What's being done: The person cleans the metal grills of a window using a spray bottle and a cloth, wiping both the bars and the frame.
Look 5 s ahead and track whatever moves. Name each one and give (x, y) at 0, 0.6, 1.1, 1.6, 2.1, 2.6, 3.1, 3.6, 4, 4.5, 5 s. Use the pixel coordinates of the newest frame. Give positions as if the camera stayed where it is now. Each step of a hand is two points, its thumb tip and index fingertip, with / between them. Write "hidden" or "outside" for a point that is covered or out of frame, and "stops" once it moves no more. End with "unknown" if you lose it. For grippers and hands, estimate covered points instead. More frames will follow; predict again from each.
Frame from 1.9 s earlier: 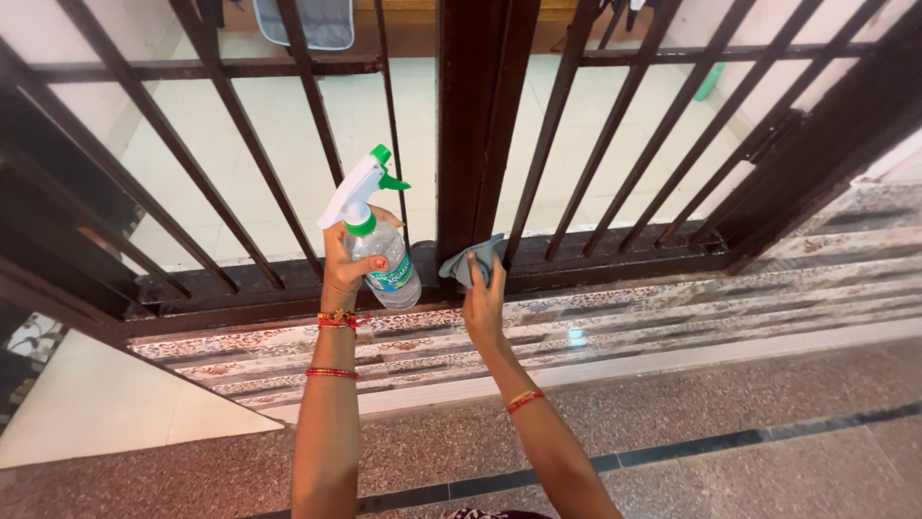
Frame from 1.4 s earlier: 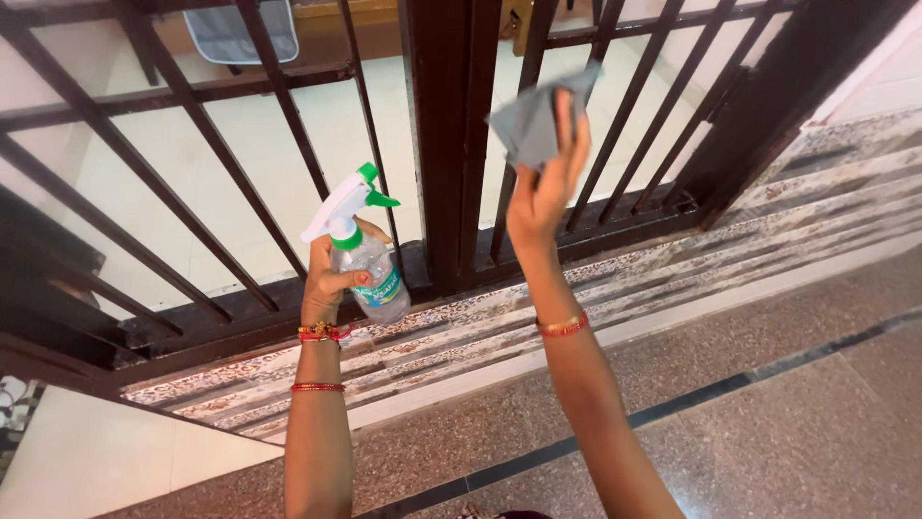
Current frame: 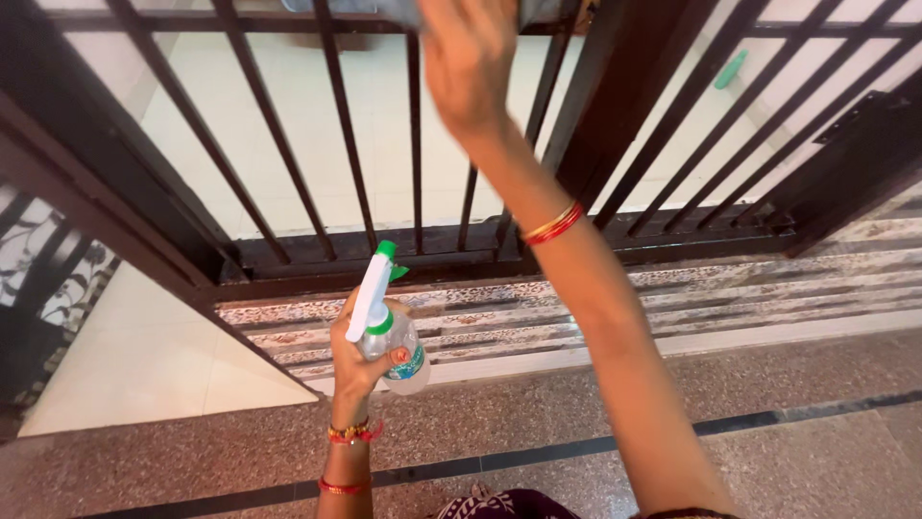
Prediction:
clear spray bottle with white and green trigger: (388, 329) (366, 354) (352, 360) (330, 360) (322, 374) (315, 400) (320, 406) (336, 403) (343, 402) (344, 399) (369, 383)
grey-blue cleaning cloth: (503, 174) (421, 192) (381, 103) (373, 246) (276, 127) (250, 217) (319, 276) (491, 263) (336, 260) (359, 262) (464, 261)
left hand: (414, 353)/(393, 291) (397, 359)/(369, 323) (381, 368)/(352, 337) (362, 368)/(304, 324) (353, 384)/(312, 335) (342, 406)/(300, 366) (346, 411)/(299, 371) (361, 407)/(316, 367) (367, 411)/(326, 370) (368, 408)/(329, 369) (389, 391)/(360, 352)

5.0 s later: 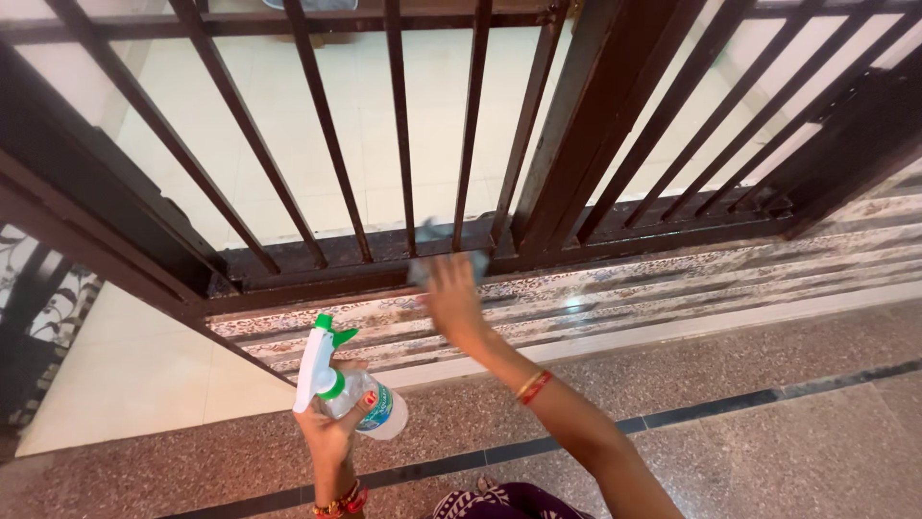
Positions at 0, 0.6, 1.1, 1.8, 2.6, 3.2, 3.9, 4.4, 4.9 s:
clear spray bottle with white and green trigger: (350, 386) (332, 395) (340, 386) (342, 374) (403, 378) (411, 385) (442, 340) (563, 137) (578, 69)
grey-blue cleaning cloth: (445, 255) (329, 252) (449, 244) (356, 256) (597, 229) (589, 173) (585, 237) (711, 55) (606, 188)
left hand: (372, 394)/(339, 356) (356, 402)/(318, 366) (363, 397)/(327, 361) (386, 375)/(357, 335) (424, 377)/(396, 336) (432, 395)/(403, 357) (462, 359)/(443, 311) (602, 180)/(587, 92) (615, 108)/(601, 42)
right hand: (419, 293)/(419, 257) (331, 283)/(306, 259) (450, 277)/(425, 244) (357, 287)/(320, 254) (583, 267)/(583, 217) (587, 160)/(589, 148) (594, 257)/(593, 232) (663, 97)/(670, 46) (590, 197)/(593, 169)

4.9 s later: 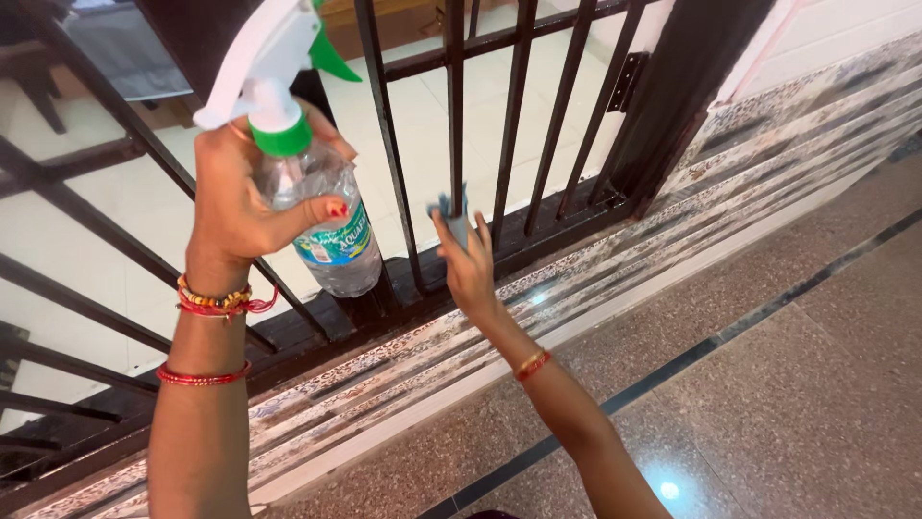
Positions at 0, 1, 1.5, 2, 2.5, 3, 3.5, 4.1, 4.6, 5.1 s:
clear spray bottle with white and green trigger: (300, 170) (320, 185) (320, 187) (311, 182) (318, 180) (310, 188) (309, 179) (340, 166) (330, 164) (321, 169)
grey-blue cleaning cloth: (452, 223) (509, 172) (550, 109) (482, 184) (485, 229) (494, 239) (588, 157) (539, 213) (593, 198) (585, 120)
left hand: (349, 199)/(324, 131) (370, 227)/(349, 166) (368, 226)/(346, 169) (356, 217)/(325, 140) (370, 216)/(338, 152) (366, 214)/(331, 158) (359, 207)/(318, 152) (391, 194)/(336, 139) (373, 187)/(314, 128) (368, 193)/(308, 138)
right hand: (442, 234)/(432, 211) (514, 184)/(514, 156) (555, 142)/(608, 91) (496, 180)/(495, 167) (492, 236)/(498, 218) (497, 254)/(507, 233) (600, 186)/(623, 153) (534, 222)/(514, 204) (606, 184)/(602, 176) (590, 135)/(583, 114)

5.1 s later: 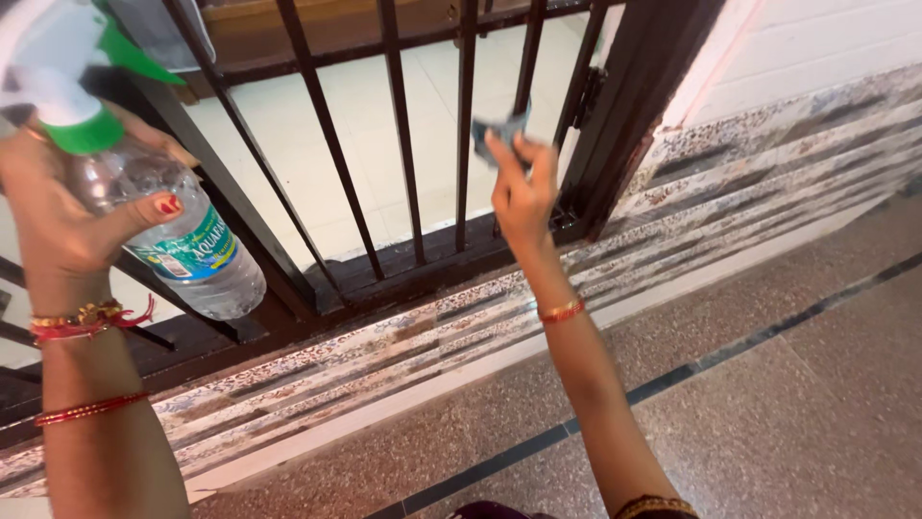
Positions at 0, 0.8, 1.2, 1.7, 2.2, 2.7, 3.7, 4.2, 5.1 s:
clear spray bottle with white and green trigger: (130, 173) (222, 224) (292, 245) (308, 252) (310, 242) stops
grey-blue cleaning cloth: (498, 138) (499, 250) (510, 261) (381, 237) (567, 251) (409, 286) (425, 272) (471, 265) (389, 289)
left hand: (181, 202)/(128, 139) (265, 241)/(199, 151) (331, 272)/(298, 199) (344, 274)/(316, 213) (351, 267)/(311, 195) (353, 268)/(309, 195) stops
right hand: (508, 155)/(493, 133) (504, 267)/(493, 246) (512, 265)/(516, 251) (397, 256)/(373, 242) (548, 262)/(559, 258) (389, 304)/(379, 285) (426, 291)/(408, 272) (473, 276)/(455, 260) (384, 310)/(370, 287)

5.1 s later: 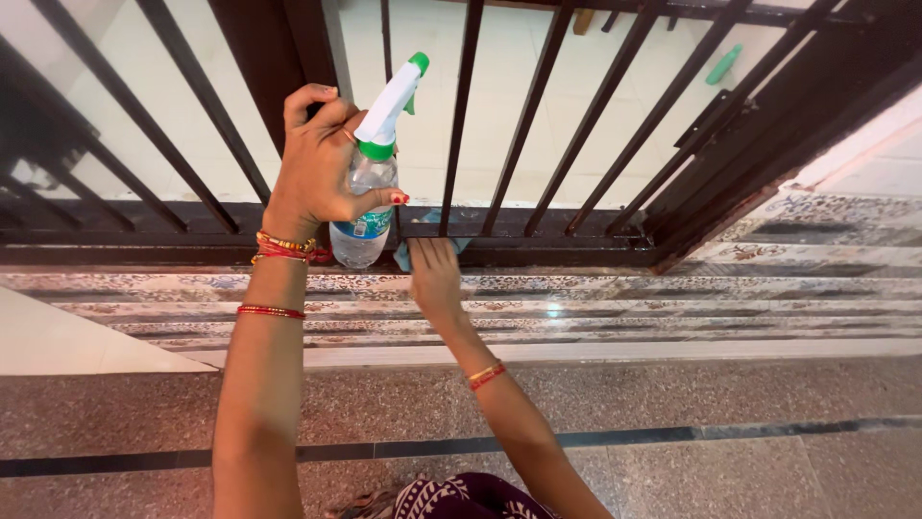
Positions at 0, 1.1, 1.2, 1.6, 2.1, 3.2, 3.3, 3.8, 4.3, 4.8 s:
grey-blue cleaning cloth: (429, 244) (420, 247) (432, 253) (592, 255) (456, 252) (498, 251) (502, 234) (473, 235) (420, 238) (435, 254)
right hand: (418, 262)/(413, 236) (396, 264)/(403, 236) (421, 262)/(416, 235) (575, 264)/(574, 239) (451, 268)/(434, 249) (491, 258)/(496, 233) (481, 245)/(488, 222) (464, 254)/(452, 228) (425, 255)/(407, 219) (423, 269)/(415, 250)

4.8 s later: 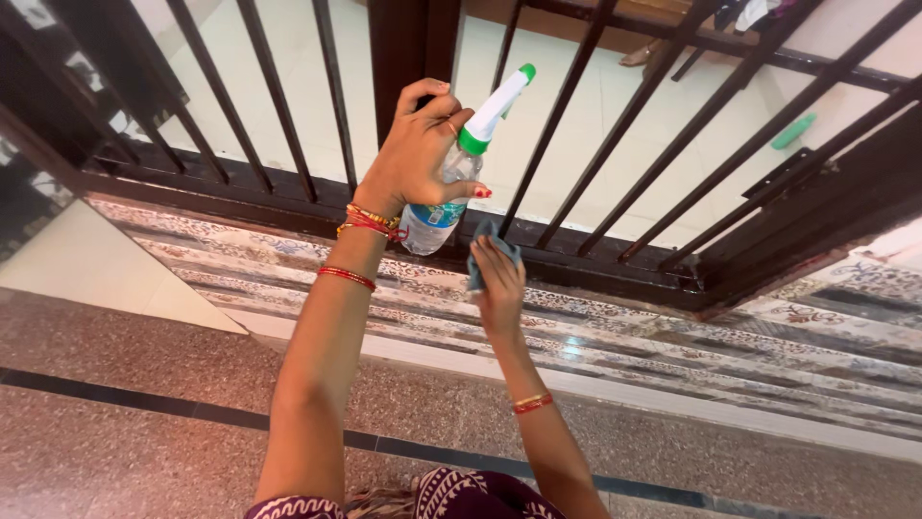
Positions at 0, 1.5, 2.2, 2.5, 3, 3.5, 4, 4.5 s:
clear spray bottle with white and green trigger: (457, 169) (455, 183) (446, 172) (449, 170) (446, 171) (447, 168) (442, 168) (434, 173)
grey-blue cleaning cloth: (491, 252) (545, 264) (572, 266) (474, 237) (578, 269) (615, 266) (513, 244) (623, 267)
left hand: (485, 200)/(469, 114) (480, 212)/(470, 130) (465, 205)/(455, 129) (470, 205)/(456, 126) (463, 203)/(452, 128) (468, 204)/(453, 127) (463, 205)/(448, 128) (457, 214)/(440, 134)
right hand: (476, 266)/(474, 245) (528, 282)/(527, 254) (561, 276)/(564, 256) (465, 265)/(467, 236) (568, 283)/(567, 261) (582, 273)/(604, 261) (483, 265)/(487, 233) (589, 280)/(613, 254)

